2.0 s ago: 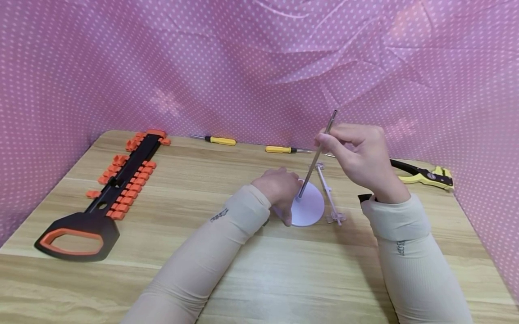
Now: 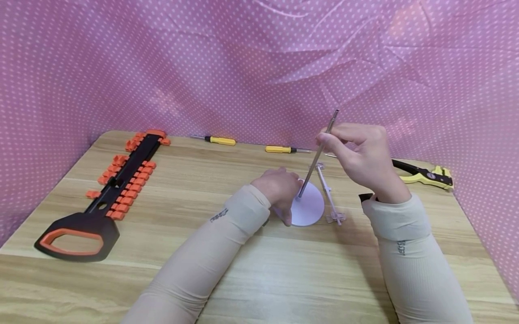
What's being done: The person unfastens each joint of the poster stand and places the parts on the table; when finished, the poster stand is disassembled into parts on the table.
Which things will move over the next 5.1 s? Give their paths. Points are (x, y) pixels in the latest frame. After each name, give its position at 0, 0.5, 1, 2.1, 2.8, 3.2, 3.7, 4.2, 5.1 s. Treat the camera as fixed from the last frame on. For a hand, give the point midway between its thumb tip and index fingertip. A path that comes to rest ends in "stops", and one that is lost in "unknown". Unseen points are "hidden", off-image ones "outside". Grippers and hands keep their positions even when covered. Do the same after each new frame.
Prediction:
thin silver metal rod: (319, 153) (319, 151) (318, 149) (319, 150) (320, 149) (319, 149) (325, 143) (337, 137) (337, 137)
right hand: (315, 141) (315, 138) (315, 136) (317, 133) (317, 129) (317, 133) (325, 127) (341, 121) (340, 117)

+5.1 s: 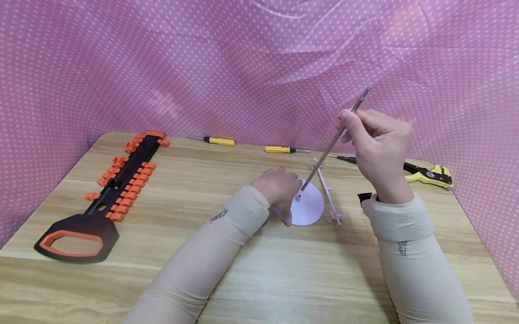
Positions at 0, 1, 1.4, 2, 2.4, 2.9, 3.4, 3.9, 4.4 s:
thin silver metal rod: (336, 140) (340, 140) (340, 141) (341, 141) (341, 142) (342, 142) (342, 144) (341, 146) (341, 149)

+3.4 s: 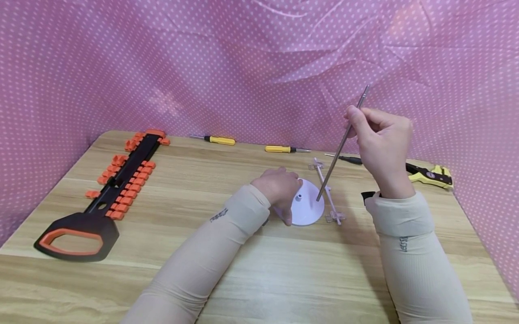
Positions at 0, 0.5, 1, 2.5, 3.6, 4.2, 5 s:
thin silver metal rod: (343, 143) (342, 145) (342, 148) (341, 156) (339, 163) (340, 167) (341, 177)
right hand: (343, 113) (342, 112) (340, 113) (336, 120) (332, 125) (333, 131) (330, 142)

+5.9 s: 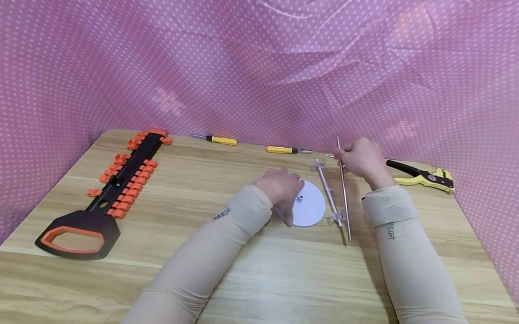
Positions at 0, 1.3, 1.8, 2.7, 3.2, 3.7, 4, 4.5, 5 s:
thin silver metal rod: (344, 188) (343, 194) (343, 196) (343, 197) (342, 199) (341, 200) (342, 203) stops
right hand: (330, 155) (327, 164) (327, 165) (329, 170) (330, 172) (328, 173) (328, 176) stops

